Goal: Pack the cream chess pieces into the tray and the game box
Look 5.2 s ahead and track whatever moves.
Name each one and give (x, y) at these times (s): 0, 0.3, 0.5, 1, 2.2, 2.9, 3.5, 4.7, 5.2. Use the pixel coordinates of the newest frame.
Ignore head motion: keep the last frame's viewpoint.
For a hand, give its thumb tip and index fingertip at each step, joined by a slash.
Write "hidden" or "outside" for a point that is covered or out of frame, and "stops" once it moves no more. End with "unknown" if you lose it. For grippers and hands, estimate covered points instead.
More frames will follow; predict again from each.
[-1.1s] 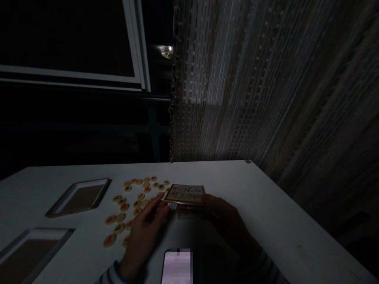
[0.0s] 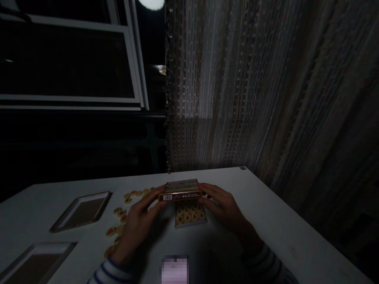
printed Chinese chess box lid: (181, 190) (187, 179) (188, 176) (187, 179) (187, 184) stops
left hand: (165, 201)/(165, 187) (171, 185)/(172, 175) (175, 179)/(175, 172) (174, 176)/(175, 171) (176, 183)/(177, 178) (175, 184)/(178, 179) (175, 185)/(178, 181) stops
right hand: (202, 202)/(197, 187) (206, 185)/(201, 174) (206, 177)/(202, 168) (202, 175)/(198, 170) (202, 180)/(197, 176) (202, 182)/(197, 178) (202, 183)/(197, 180) stops

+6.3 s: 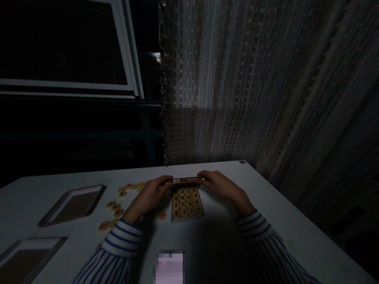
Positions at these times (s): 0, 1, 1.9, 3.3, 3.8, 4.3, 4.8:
printed Chinese chess box lid: (187, 181) (187, 188) (187, 195) (186, 200) stops
left hand: (173, 183)/(175, 179) (172, 192)/(174, 184) (171, 201)/(174, 193) (172, 215)/(176, 205) (172, 218)/(176, 206) (172, 220)/(176, 210) (172, 221)/(177, 211)
right hand: (200, 181)/(196, 177) (203, 189)/(198, 183) (203, 197)/(197, 189) (205, 209)/(200, 205) (206, 212)/(202, 208) (206, 213)/(201, 209) (206, 216)/(201, 209)

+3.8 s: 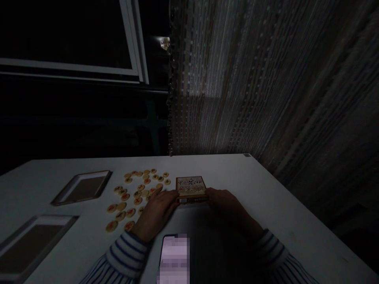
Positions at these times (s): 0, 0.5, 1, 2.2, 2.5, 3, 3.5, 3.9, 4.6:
left hand: (177, 204)/(182, 194) (177, 206)/(182, 197) (177, 207)/(182, 199) (180, 209)/(184, 197) (179, 208)/(184, 199) (179, 208)/(184, 201) (179, 215)/(182, 201) (181, 244)/(186, 204) (178, 215)/(181, 200)

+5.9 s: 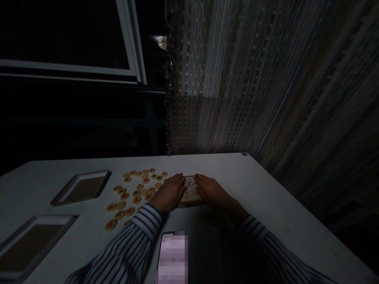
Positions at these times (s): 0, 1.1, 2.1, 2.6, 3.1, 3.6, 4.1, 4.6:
left hand: (187, 187)/(187, 179) (182, 188)/(183, 188) (178, 188)/(179, 186) (178, 182)/(179, 182) unknown
right hand: (198, 188)/(194, 179) (198, 191)/(194, 183) (201, 188)/(200, 188) stops

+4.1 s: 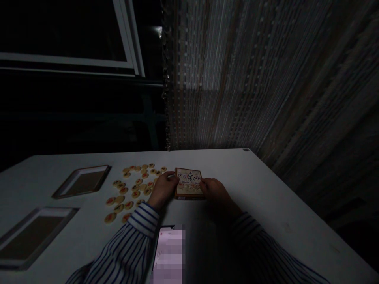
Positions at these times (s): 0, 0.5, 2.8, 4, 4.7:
printed Chinese chess box lid: (189, 183) (189, 183) (194, 180) (210, 175) (229, 169)
left hand: (180, 177)/(177, 173) (181, 179)/(177, 173) (183, 180)/(186, 181) (201, 172)/(201, 175) (222, 168)/(220, 169)
right hand: (201, 183)/(200, 182) (202, 183)/(200, 182) (206, 176)/(201, 176) (224, 171)/(221, 171) (240, 166)/(238, 167)

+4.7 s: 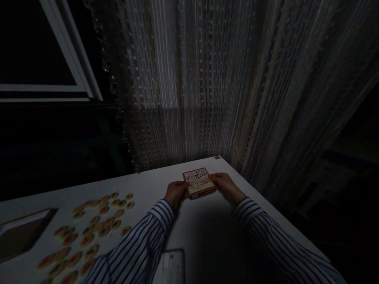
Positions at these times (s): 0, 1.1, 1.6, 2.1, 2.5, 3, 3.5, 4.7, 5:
left hand: (191, 183)/(190, 184) (197, 180)/(195, 183) (196, 180)/(194, 175) (197, 180)/(193, 174) (202, 185)/(196, 174) (202, 188)/(196, 174) (199, 194)/(195, 178) (200, 190)/(198, 180) (199, 190)/(198, 181)
right hand: (208, 177)/(207, 178) (211, 174)/(210, 177) (213, 173)/(212, 175) (208, 178)/(206, 171) (206, 178)/(203, 169) (203, 176)/(201, 169) (212, 187)/(210, 174) (214, 187)/(211, 176) (214, 186)/(211, 177)

